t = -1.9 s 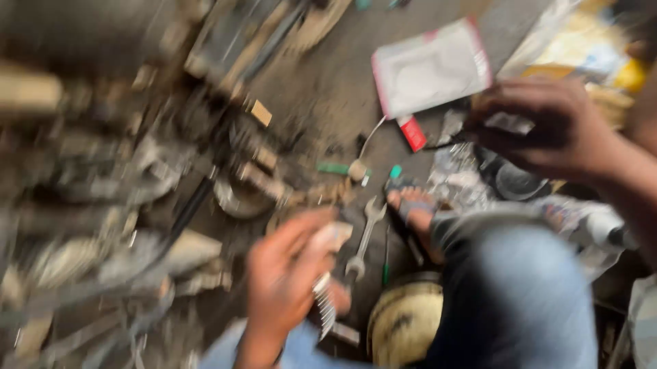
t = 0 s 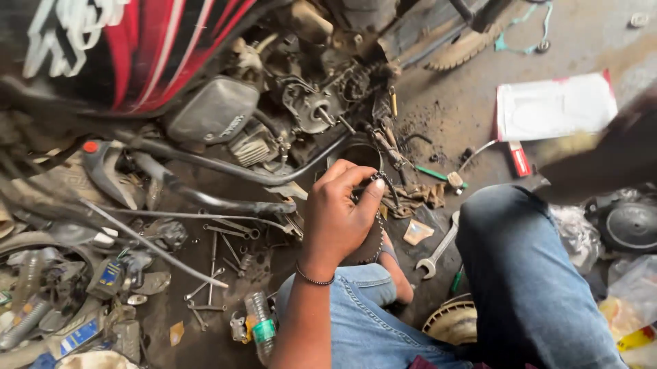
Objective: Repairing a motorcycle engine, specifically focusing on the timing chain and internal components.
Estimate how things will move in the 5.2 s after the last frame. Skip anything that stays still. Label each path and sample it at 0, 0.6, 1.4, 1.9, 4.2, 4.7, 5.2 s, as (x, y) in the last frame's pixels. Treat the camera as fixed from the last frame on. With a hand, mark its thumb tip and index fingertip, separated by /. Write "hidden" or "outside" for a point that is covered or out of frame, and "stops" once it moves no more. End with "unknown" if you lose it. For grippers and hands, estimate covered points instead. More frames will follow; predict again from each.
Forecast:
large toothed steel sprocket: (364, 244) (354, 288) (276, 305) (299, 298) hidden (392, 215) (387, 278)
dark metal chain loop: (378, 187) (354, 236) (280, 239) (346, 225) hidden (392, 177) (390, 217)
olive-brown cleaning rag: hidden (415, 199) (428, 203) (415, 236) (562, 305) hidden hidden
left hand: (377, 182)/(372, 174) (361, 233)/(353, 227) (279, 240)/(277, 236) (308, 229)/(307, 229) unknown

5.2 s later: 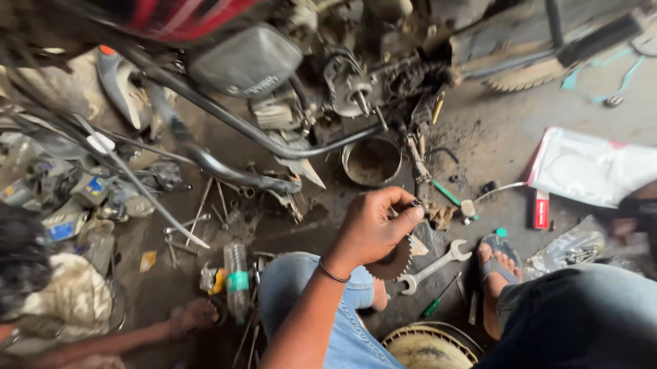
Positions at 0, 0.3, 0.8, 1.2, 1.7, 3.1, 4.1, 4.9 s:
large toothed steel sprocket: (390, 258) (374, 288) (356, 285) (373, 272) (373, 274) (374, 248) (401, 251) (385, 264)
dark metal chain loop: (414, 207) (413, 227) (382, 229) (396, 222) (394, 214) (392, 192) (411, 240) (402, 219)
left hand: (420, 213)/(415, 211) (406, 241)/(413, 232) (380, 237)/(376, 225) (394, 234)/(393, 218) (392, 224)/(395, 202) (387, 198)/(383, 181) (403, 212)/(393, 195) (389, 206)/(377, 189)

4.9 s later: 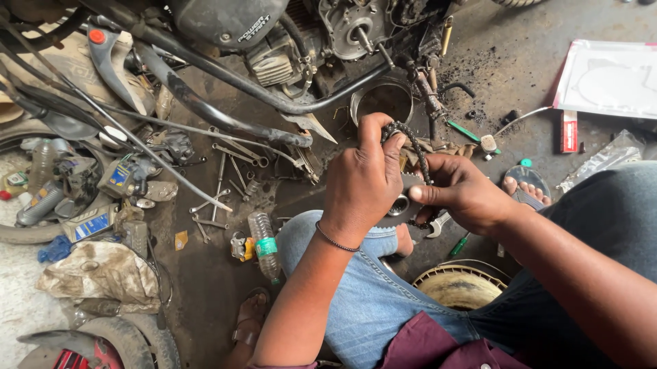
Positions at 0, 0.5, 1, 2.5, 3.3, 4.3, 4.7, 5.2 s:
large toothed steel sprocket: (400, 202) (414, 189) (413, 170) (431, 183) (405, 200) (402, 191) (411, 178) (407, 178)
dark metal chain loop: (415, 152) (403, 141) (389, 131) (403, 142) (404, 156) (395, 146) (397, 140) (390, 139)
left hand: (401, 136)/(387, 121) (386, 137)/(375, 125) (386, 132)/(371, 126) (392, 132)/(380, 125) (392, 149)/(379, 137) (377, 139)/(363, 128) (374, 137)/(361, 126) (368, 132)/(355, 124)
right hand: (415, 192)/(407, 183) (430, 176)/(422, 167) (414, 202)/(417, 133) (456, 166)/(429, 169) (418, 192)/(423, 150) (418, 188)/(408, 179) (429, 175)/(420, 162) (428, 176)/(424, 159)

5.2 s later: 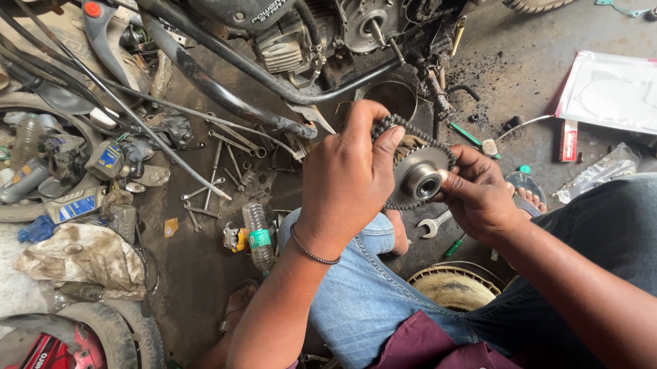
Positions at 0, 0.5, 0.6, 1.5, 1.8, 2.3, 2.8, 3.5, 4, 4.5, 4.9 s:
large toothed steel sprocket: (423, 176) (428, 174) (430, 173) (431, 148) (417, 126) (396, 77) (400, 55) (396, 50) (400, 42) stops
dark metal chain loop: (413, 135) (408, 130) (408, 128) (410, 108) (412, 87) (393, 51) (397, 29) (391, 22) (395, 18) stops
left hand: (397, 127)/(384, 117) (388, 114)/(380, 107) (385, 114)/(378, 105) (397, 97)/(383, 66) (395, 75)/(392, 48) (382, 40)/(380, 19) (386, 14)/outside (375, 16)/(381, 1) (371, 10)/(379, 0) (372, 4)/outside (371, 3)/outside
right hand: (446, 175)/(443, 158) (450, 170)/(438, 154) (454, 167)/(443, 149) (455, 138)/(445, 117) (418, 133)/(432, 97) (400, 84)/(413, 67) (404, 64)/(416, 47) (402, 57)/(418, 35) (394, 52)/(419, 35) stops

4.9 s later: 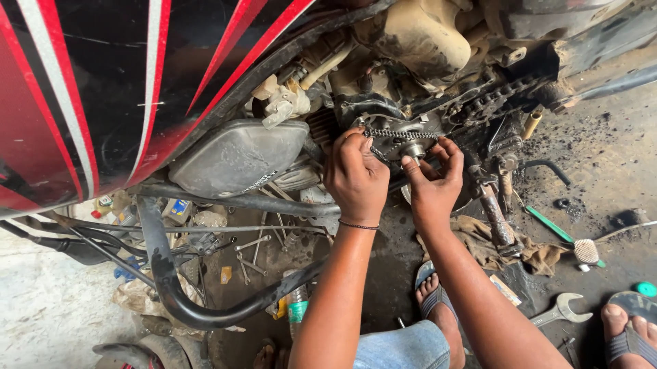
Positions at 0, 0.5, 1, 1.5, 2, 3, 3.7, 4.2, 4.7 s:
large toothed steel sprocket: (412, 146) (410, 144) (385, 144) hidden hidden (390, 136) stops
dark metal chain loop: (396, 134) (396, 133) (375, 129) (369, 124) (369, 122) (388, 118) (387, 119) (384, 118) (379, 117)
left hand: (362, 136)/(360, 136) (362, 136)/(361, 125) (355, 136)/(349, 127) (349, 137)/(344, 125) (350, 139)/(346, 126) (350, 129)/(348, 133) (353, 129)/(337, 146) (356, 125)/(341, 127) (336, 152)/(334, 147)
right hand: (406, 160)/(439, 139) (407, 161)/(439, 139) (368, 142)/(383, 122) (360, 133)/(368, 123) (364, 130)/(365, 121) (390, 155)/(407, 139) (387, 153)/(404, 139) (386, 154)/(404, 140) (375, 159)/(405, 126)

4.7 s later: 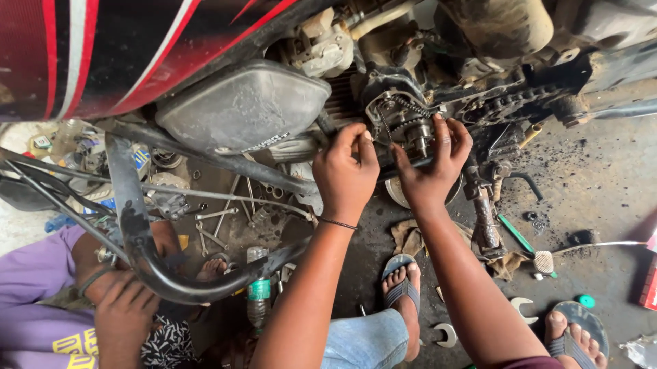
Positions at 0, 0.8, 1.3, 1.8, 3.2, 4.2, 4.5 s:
large toothed steel sprocket: (414, 125) (414, 125) (414, 124) (417, 121) (423, 116) (405, 133) (400, 128)
dark metal chain loop: (400, 106) (406, 108) (407, 108) (410, 107) (385, 111) stops
left hand: (365, 133)/(363, 127) (389, 111)/(380, 102) (389, 111)/(380, 104) (387, 110)/(382, 106) (332, 271)/(328, 244) (325, 278)/(322, 252) (321, 280)/(318, 256)
right hand: (396, 148)/(438, 117) (406, 149)/(434, 135) (409, 144)/(430, 136) (408, 140)/(429, 138) (436, 114)/(414, 128) (388, 137)/(424, 120) (384, 116)/(400, 103)

